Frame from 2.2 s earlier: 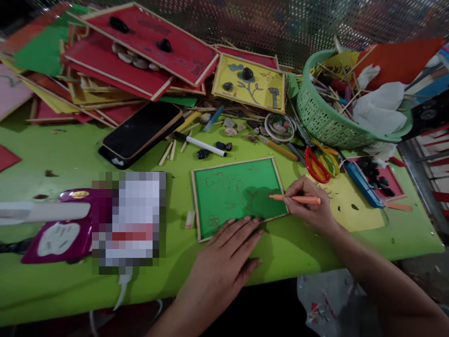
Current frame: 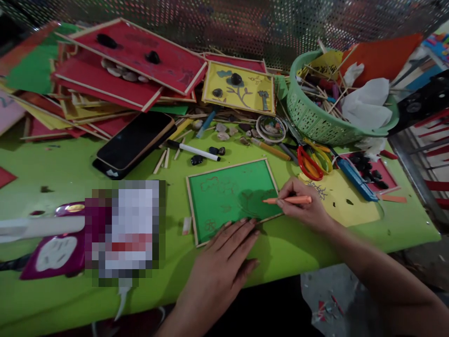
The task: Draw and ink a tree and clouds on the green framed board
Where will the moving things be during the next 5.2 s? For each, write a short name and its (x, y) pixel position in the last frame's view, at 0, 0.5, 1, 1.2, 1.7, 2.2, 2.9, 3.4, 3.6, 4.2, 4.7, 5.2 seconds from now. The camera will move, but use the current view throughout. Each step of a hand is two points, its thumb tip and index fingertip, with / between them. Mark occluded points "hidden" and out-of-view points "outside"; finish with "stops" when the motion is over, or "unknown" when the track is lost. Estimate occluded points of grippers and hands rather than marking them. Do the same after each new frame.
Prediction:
orange marker pen: (288, 200) (289, 200) (291, 198) (291, 198) (291, 198) (291, 199) (291, 199) (291, 198) (291, 199) (292, 198) (295, 197) (295, 195)
right hand: (276, 201)/(283, 202) (278, 201)/(285, 202) (279, 199)/(286, 200) (280, 198)/(286, 200) (280, 197)/(286, 200) (280, 200)/(286, 201) (279, 200)/(287, 201) (280, 201)/(287, 202) (280, 201)/(286, 201) (279, 200)/(285, 200) (283, 197)/(291, 198) (283, 193)/(291, 196)

